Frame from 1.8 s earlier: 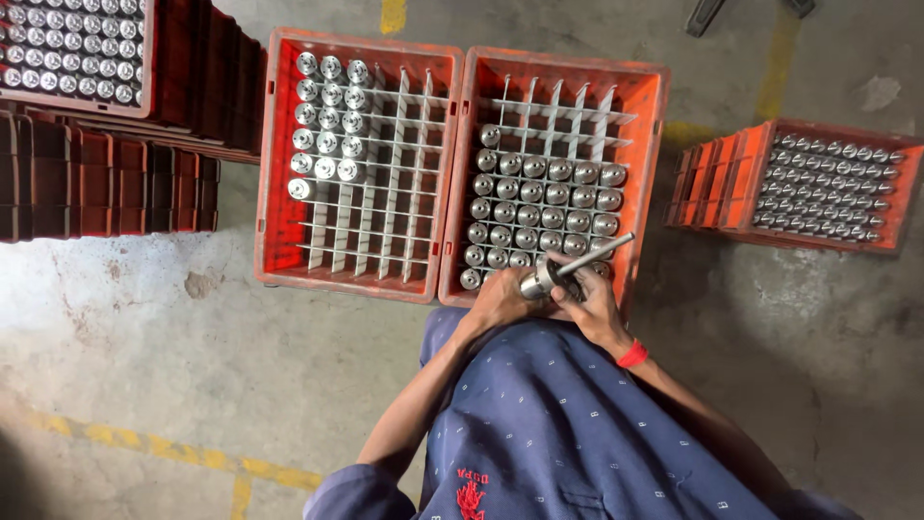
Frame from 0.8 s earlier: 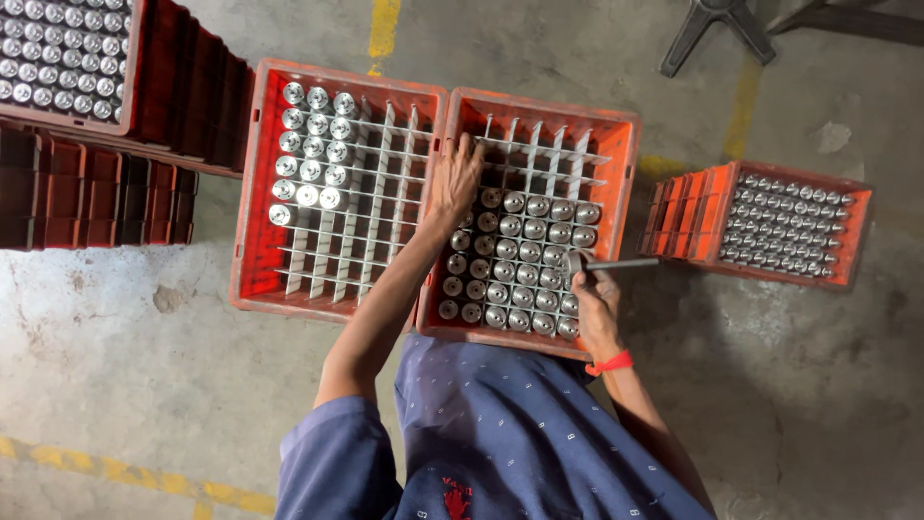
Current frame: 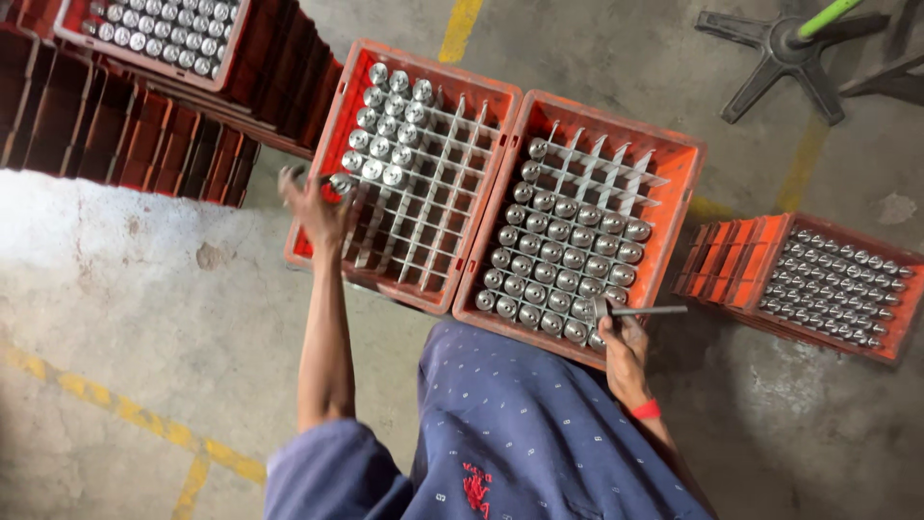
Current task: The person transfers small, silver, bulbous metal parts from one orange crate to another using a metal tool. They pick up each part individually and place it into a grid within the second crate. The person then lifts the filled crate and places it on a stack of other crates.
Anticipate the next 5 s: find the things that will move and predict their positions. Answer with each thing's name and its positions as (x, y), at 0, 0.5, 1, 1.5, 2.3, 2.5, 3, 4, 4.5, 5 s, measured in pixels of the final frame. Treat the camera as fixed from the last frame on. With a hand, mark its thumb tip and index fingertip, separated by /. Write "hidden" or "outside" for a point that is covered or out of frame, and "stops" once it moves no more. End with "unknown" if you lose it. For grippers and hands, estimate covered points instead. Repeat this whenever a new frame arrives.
metal tool with long rod handle: (628, 311) (594, 289) (584, 308) (666, 289) (630, 312) (624, 312) (597, 317) (661, 335) (651, 334) (612, 311)
silver bulbous metal part: (341, 183) (506, 282) (540, 324) (543, 185) (539, 129) stops
silver bulbous metal part: (393, 175) (393, 175) (393, 175) (393, 175) (393, 175) (395, 179) (519, 311) (542, 193) (542, 183) (542, 183)
left hand: (357, 185)/(319, 164) (509, 287)/(507, 272) (540, 348)/(544, 327) (538, 209)/(535, 165) (404, 180)/(384, 161) (406, 186)/(382, 167) (540, 322)/(530, 308) (526, 212)/(537, 180) (422, 212)/(433, 187) (378, 173)/(365, 151)
right hand: (601, 322)/(606, 298) (560, 308)/(567, 280) (557, 332)/(559, 299) (633, 289)/(641, 269) (602, 321)/(608, 298) (594, 322)/(601, 299) (562, 336)/(572, 303) (620, 348)/(636, 315) (618, 346)/(624, 317) (580, 326)/(591, 299)

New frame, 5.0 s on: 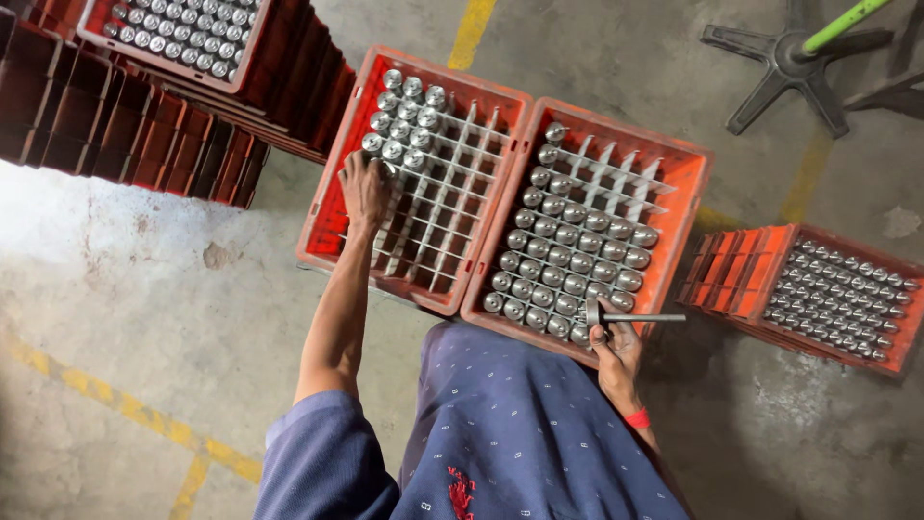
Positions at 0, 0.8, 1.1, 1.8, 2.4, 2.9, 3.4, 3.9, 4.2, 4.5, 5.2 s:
metal tool with long rod handle: (624, 316) (583, 300) (588, 334) (642, 321) (611, 310) (576, 298) (602, 361) (680, 344) (688, 353) (664, 351) (605, 322)
silver bulbous metal part: (381, 170) (516, 315) (533, 339) (564, 166) stops
silver bulbous metal part: (368, 165) (368, 165) (368, 165) (368, 165) (368, 168) (434, 248) (542, 356) (567, 277) (572, 148) (576, 141) (576, 141)
left hand: (394, 175)/(382, 153) (525, 337)/(524, 308) (543, 365)/(540, 336) (539, 186)/(571, 158) (389, 172)/(366, 155) (465, 256)/(456, 258) (549, 378)/(551, 353) (563, 300)/(564, 261) (542, 159)/(573, 125) (519, 187)/(539, 164) (436, 160)/(420, 144)
right hand: (592, 330)/(603, 304) (547, 325)/(552, 286) (559, 362)/(558, 317) (605, 329)/(620, 302) (579, 320)/(591, 294) (548, 316)/(555, 283) (568, 385)/(572, 338) (633, 346)/(653, 316) (645, 353)/(666, 324) (623, 359)/(643, 327) (570, 329)/(586, 302)

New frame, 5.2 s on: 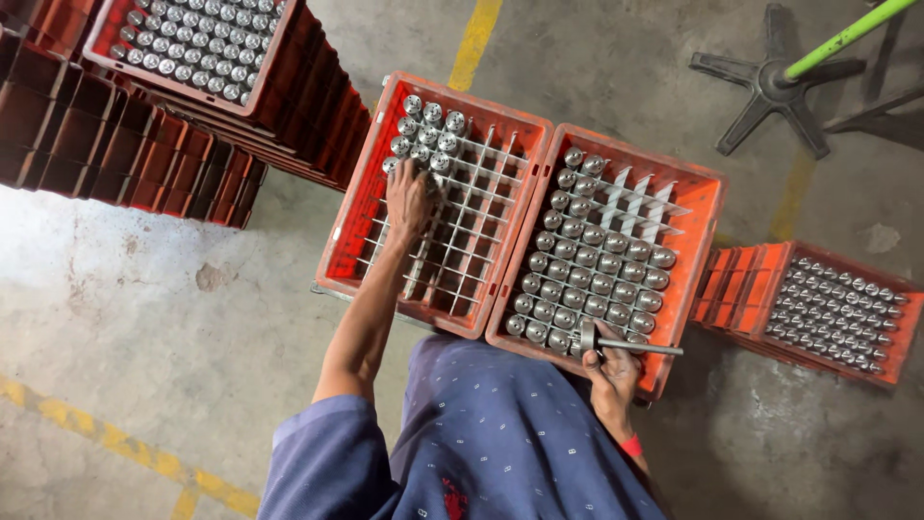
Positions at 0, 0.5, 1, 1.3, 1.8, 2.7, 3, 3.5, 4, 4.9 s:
metal tool with long rod handle: (619, 344) (605, 336) (599, 356) (630, 344) (676, 339) (633, 349) (604, 314) (604, 350) (704, 338) (647, 353)
silver bulbous metal part: (429, 181) (501, 274) (553, 367) (580, 353) (596, 214) stops
silver bulbous metal part: (411, 177) (411, 177) (411, 177) (411, 177) (411, 177) (394, 188) (487, 267) (551, 360) (592, 209) (605, 196)
left hand: (445, 183)/(429, 168) (533, 284)/(513, 288) (559, 388)/(552, 366) (581, 381)/(578, 345) (562, 230)/(599, 208) (408, 200)/(382, 180) (517, 273)/(505, 267) (556, 375)/(553, 347) (574, 236)/(590, 195) (406, 180)/(384, 156)
right hand: (585, 351)/(599, 323) (573, 355)/(583, 318) (569, 382)/(572, 339) (606, 361)/(608, 327) (648, 345)/(653, 320) (603, 358)/(611, 328) (574, 331)/(580, 302) (572, 375)/(575, 332) (668, 339)/(680, 316) (616, 361)/(626, 336)

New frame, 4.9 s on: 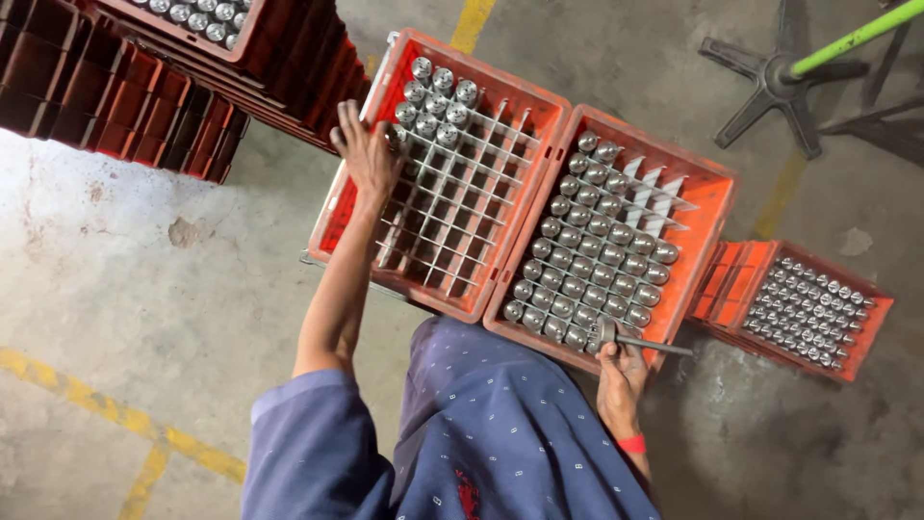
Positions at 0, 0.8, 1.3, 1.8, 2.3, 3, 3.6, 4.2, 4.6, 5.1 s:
metal tool with long rod handle: (634, 342) (594, 313) (614, 342) (699, 350) (656, 353) (612, 351) (605, 351) (692, 342) (658, 347) (631, 347)
silver bulbous metal part: (393, 136) (532, 323) (565, 350) (612, 186) (624, 164) stops
silver bulbous metal part: (448, 134) (448, 134) (448, 134) (448, 134) (448, 134) (423, 170) (545, 357) (606, 225) (626, 214) (626, 214)
left hand: (405, 147)/(383, 119) (529, 332)/(529, 310) (559, 372)/(566, 346) (600, 205)/(605, 160) (506, 177)/(496, 148) (444, 187)/(419, 163) (546, 375)/(550, 350) (597, 242)/(597, 203) (579, 225)/(598, 205) (440, 128)/(419, 107)
right hand: (604, 348)/(615, 323) (563, 335)/(569, 297) (590, 367)/(588, 326) (652, 347)/(696, 321) (616, 358)/(647, 328) (578, 356)/(600, 331) (570, 376)/(583, 325) (648, 334)/(685, 312) (618, 345)/(650, 320) (595, 349)/(626, 324)

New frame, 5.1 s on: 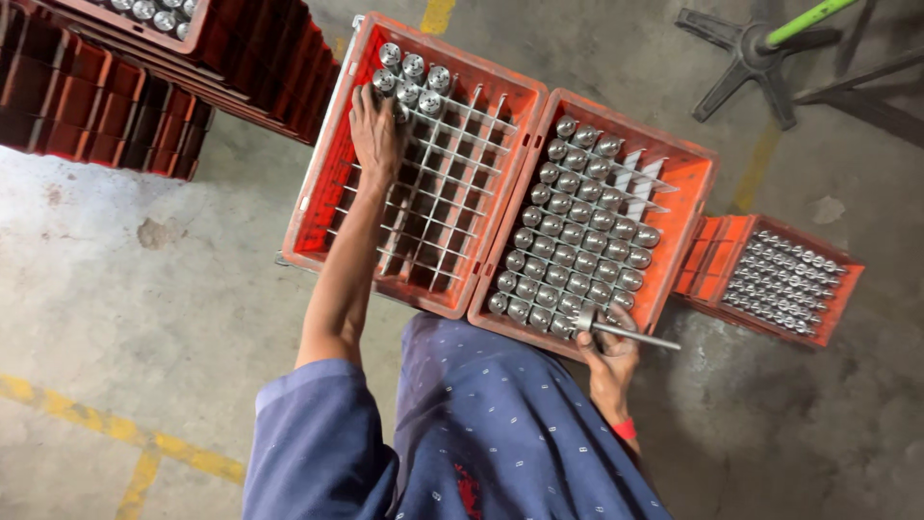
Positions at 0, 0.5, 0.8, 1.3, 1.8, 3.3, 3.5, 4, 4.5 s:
metal tool with long rod handle: (618, 331) (600, 325) (589, 324) (624, 356) (644, 340) (591, 333) (580, 313) (587, 353) (669, 353)
silver bulbous metal part: (397, 114) (436, 223) (528, 327) (563, 343) (577, 316) (615, 176) stops
silver bulbous metal part: (376, 104) (376, 104) (376, 104) (376, 104) (376, 104) (380, 191) (488, 279) (539, 347) (582, 219)
left hand: (415, 115)/(391, 93) (459, 221)/(449, 217) (525, 337)/(524, 314) (546, 355)/(556, 327) (563, 332)/(560, 298) (415, 194)/(404, 175) (507, 289)/(500, 276) (534, 360)/(537, 335) (568, 233)/(570, 193)
right hand: (582, 335)/(613, 307) (562, 335)/(590, 300) (552, 346)/(577, 290) (581, 371)/(614, 320) (606, 351)/(642, 305) (557, 340)/(589, 304) (547, 331)/(575, 282) (552, 376)/(562, 324) (621, 356)/(680, 311)

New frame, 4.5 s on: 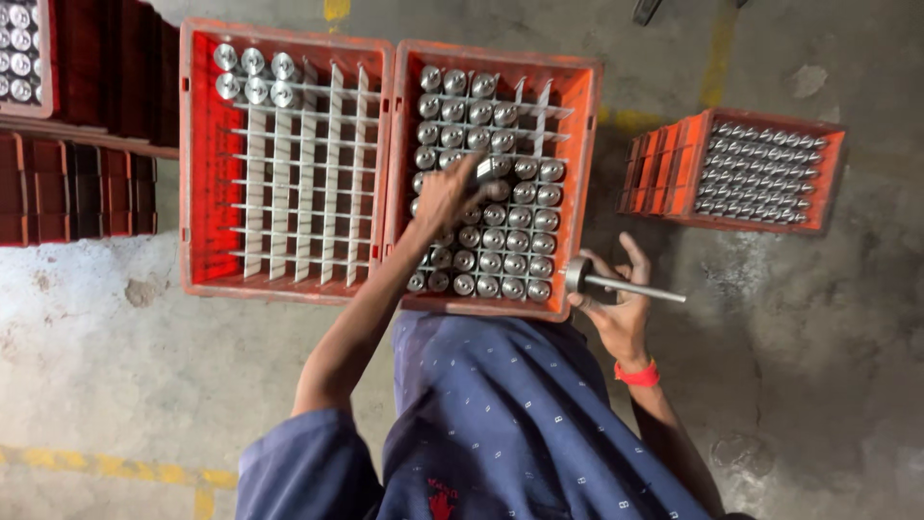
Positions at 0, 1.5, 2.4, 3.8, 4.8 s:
metal tool with long rod handle: (614, 285) (571, 224) (538, 270) (573, 284) (524, 257)
silver bulbous metal part: (491, 169) (502, 88) stops
silver bulbous metal part: (283, 94) (289, 94) (480, 293) (530, 141) (530, 141)
silver bulbous metal part: (256, 90) (256, 90) (256, 90) (256, 90) (438, 271)
left hand: (496, 186)/(486, 145) (332, 103)/(294, 73) (499, 304)/(494, 279) (316, 115)/(280, 90) (459, 278)/(450, 263)
right hand: (565, 301)/(618, 237) (565, 189)/(541, 204) (508, 246)/(512, 229) (589, 256)/(574, 267) (493, 247)/(489, 237)

